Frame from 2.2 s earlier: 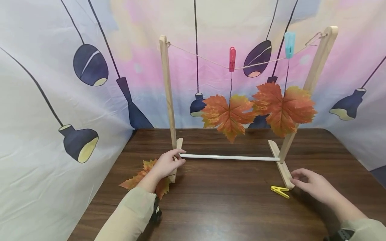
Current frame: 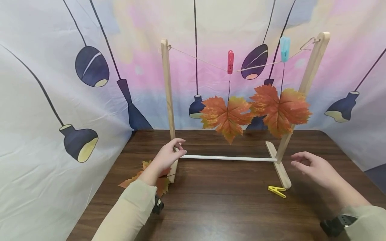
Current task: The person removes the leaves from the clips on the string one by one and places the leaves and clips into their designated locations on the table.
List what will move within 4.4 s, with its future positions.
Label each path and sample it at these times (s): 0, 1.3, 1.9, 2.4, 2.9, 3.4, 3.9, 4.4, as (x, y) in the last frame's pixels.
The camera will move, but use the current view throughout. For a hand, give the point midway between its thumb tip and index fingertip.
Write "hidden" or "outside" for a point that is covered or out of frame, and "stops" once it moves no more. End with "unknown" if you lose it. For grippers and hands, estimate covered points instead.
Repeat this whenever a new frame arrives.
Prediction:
left hand: (181, 146) (178, 138) (180, 137) (183, 136) (183, 133) (184, 132) stops
right hand: (287, 161) (286, 149) (286, 146) (287, 148) (285, 144) (284, 138) (278, 134) (276, 132)

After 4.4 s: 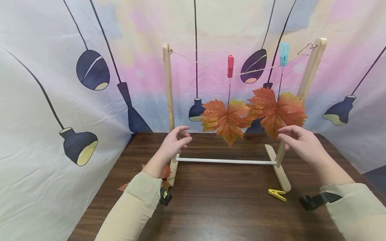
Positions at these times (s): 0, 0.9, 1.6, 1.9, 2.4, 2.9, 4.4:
left hand: (186, 132) (189, 127) (193, 120) (195, 117) (197, 116) (203, 112) (208, 103)
right hand: (275, 134) (274, 128) (269, 123) (268, 120) (263, 115) (260, 109) (249, 92)

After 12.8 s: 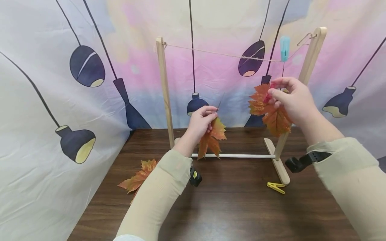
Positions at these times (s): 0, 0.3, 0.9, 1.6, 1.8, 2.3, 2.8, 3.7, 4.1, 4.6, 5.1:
orange maple leaf: (211, 138) (210, 141) (206, 145) (197, 152) (194, 154) (188, 160) (180, 167) (170, 173) (165, 175) (157, 177) (153, 178)
red clothespin: (269, 93) (268, 103) (264, 117) (260, 129) (260, 133) (263, 139) (263, 147) (264, 155) (264, 159) (265, 160) (265, 163)
left hand: (213, 112) (214, 115) (211, 120) (204, 129) (203, 133) (196, 137) (191, 147) (182, 153) (177, 154) (169, 153) (166, 154)
right hand: (266, 86) (265, 97) (260, 111) (256, 124) (255, 128) (259, 135) (260, 142) (262, 152) (262, 154) (263, 156) (264, 158)

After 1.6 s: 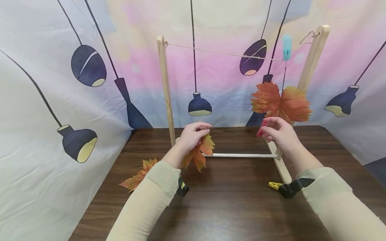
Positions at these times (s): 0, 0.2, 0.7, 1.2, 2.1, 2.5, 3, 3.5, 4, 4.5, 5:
orange maple leaf: (198, 151) (195, 154) (189, 159) (181, 166) (171, 173) (166, 174) (158, 177) (154, 178) (150, 178) (142, 178) (139, 181)
red clothespin: (262, 129) (261, 132) (264, 138) (265, 146) (266, 155) (266, 158) (266, 160) (267, 162) (268, 164) stops
left hand: (206, 129) (204, 132) (198, 137) (192, 147) (183, 152) (178, 153) (171, 152) (167, 153) (162, 157) (156, 163) (158, 171)
right hand: (258, 124) (257, 127) (261, 135) (261, 142) (263, 151) (264, 154) (264, 156) (265, 158) (267, 161) (264, 161) (264, 164)

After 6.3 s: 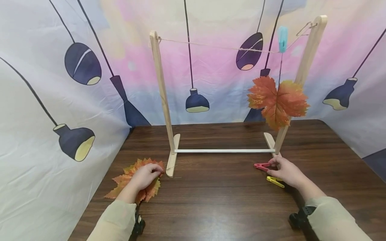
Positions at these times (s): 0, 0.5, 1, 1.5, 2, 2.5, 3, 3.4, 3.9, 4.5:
left hand: (156, 173) (157, 173) (155, 173) (154, 172) (151, 174) (152, 174) (152, 172) (153, 167) (159, 161) (167, 158)
right hand: (263, 169) (263, 171) (263, 171) (263, 172) (262, 171) (263, 171) (263, 169) (265, 164) (268, 158) (268, 154)

